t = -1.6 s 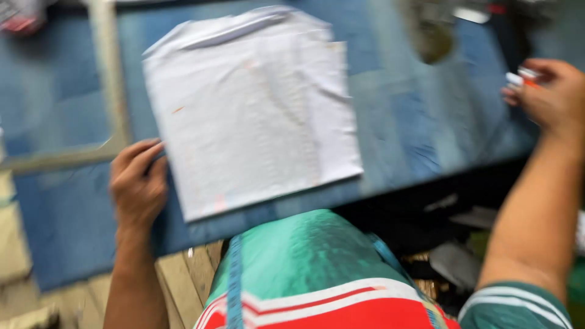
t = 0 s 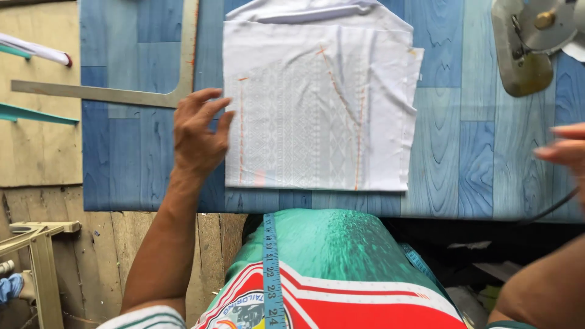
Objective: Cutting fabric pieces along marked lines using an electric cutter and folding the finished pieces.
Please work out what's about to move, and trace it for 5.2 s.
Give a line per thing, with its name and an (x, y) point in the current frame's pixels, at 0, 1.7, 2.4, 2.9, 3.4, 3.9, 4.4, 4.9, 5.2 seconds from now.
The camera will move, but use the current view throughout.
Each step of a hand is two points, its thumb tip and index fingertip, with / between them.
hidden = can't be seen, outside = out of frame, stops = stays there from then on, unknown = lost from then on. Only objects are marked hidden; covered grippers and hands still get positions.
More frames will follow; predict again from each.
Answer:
electric rotary fabric cutter: (543, 32) (543, 32) (493, 179) (462, 268) (435, 286) (430, 286) (425, 289) (429, 289) (418, 280)
left hand: (230, 112)/(229, 100) (227, 128)/(214, 100) (205, 149)/(197, 134) (301, 167)/(306, 166) (332, 177)/(324, 178) (325, 183)/(321, 177) (321, 182)/(316, 177) stops

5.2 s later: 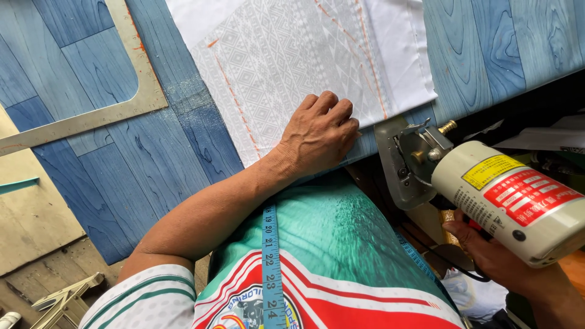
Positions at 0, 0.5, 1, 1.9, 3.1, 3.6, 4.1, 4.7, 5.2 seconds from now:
electric rotary fabric cutter: (488, 187) (484, 183) (485, 185) (481, 181) (481, 188) (479, 178) (476, 172) (475, 174) (474, 168)
left hand: (358, 128)/(345, 130) (322, 124)/(315, 83) (320, 127)/(312, 83) stops
right hand: (469, 205)/(455, 203) (496, 194)/(471, 191) (445, 234)/(447, 210) (440, 229)/(441, 204) (440, 238)/(441, 216) (439, 225)/(443, 206) (440, 217)/(443, 199) (443, 214)/(449, 191) (437, 219)/(437, 192)

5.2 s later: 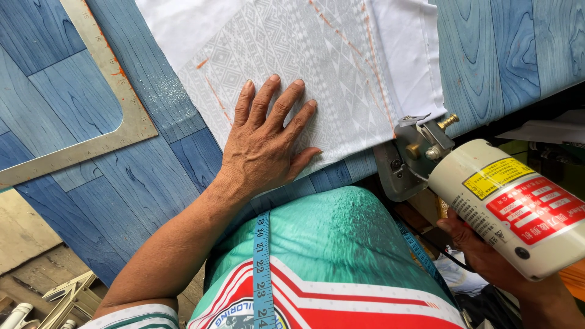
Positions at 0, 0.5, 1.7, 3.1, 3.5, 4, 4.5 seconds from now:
electric rotary fabric cutter: (486, 189) (483, 179) (483, 143) (455, 72) (439, 40) outside outside
right hand: (442, 231)/(444, 204) (445, 209)/(452, 186) (449, 183)/(455, 153) (416, 130)/(424, 123) (393, 102)/(411, 115) (371, 60)/(374, 46) (385, 17)/outside

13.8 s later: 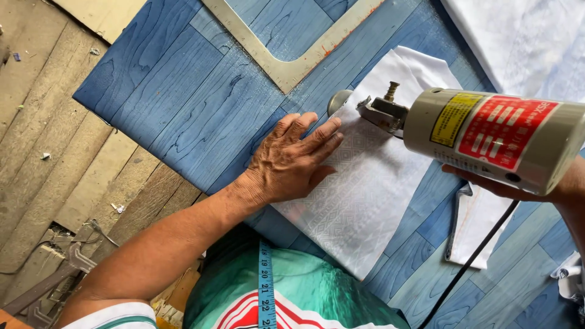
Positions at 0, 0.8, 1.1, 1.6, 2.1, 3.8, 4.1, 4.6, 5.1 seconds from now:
electric rotary fabric cutter: hidden (464, 157) (464, 162) (460, 168) (450, 166) (441, 124) (458, 125) outside outside
left hand: (330, 168)/(341, 136) (332, 169)/(338, 140) (329, 169)/(339, 141) (330, 172)/(341, 144) (332, 172)/(341, 142) (329, 179)/(336, 158) (329, 177)/(332, 161) (330, 183)/(339, 165) (339, 180)/(348, 168)

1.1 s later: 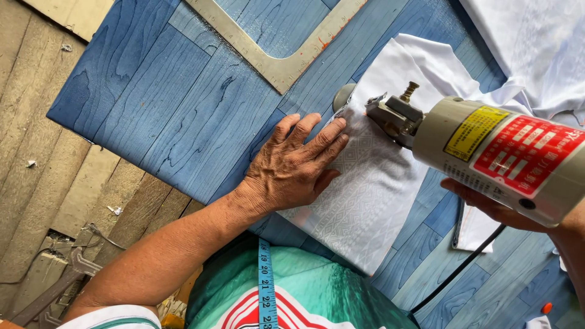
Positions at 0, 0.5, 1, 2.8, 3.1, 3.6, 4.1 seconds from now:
electric rotary fabric cutter: (475, 148) (472, 155) (462, 154) (450, 108) (472, 111) outside outside
left hand: (336, 167)/(345, 137) (336, 170)/(347, 139) (339, 170)/(348, 138) (338, 178)/(343, 156) (338, 177)/(340, 160) (338, 182)/(347, 163) (348, 178)/(356, 165)
right hand: (504, 131)/(453, 139) (443, 210)/(443, 160) (437, 202)/(437, 169) (468, 136)/(473, 146) (425, 170)/(438, 168) (573, 167)/outside outside

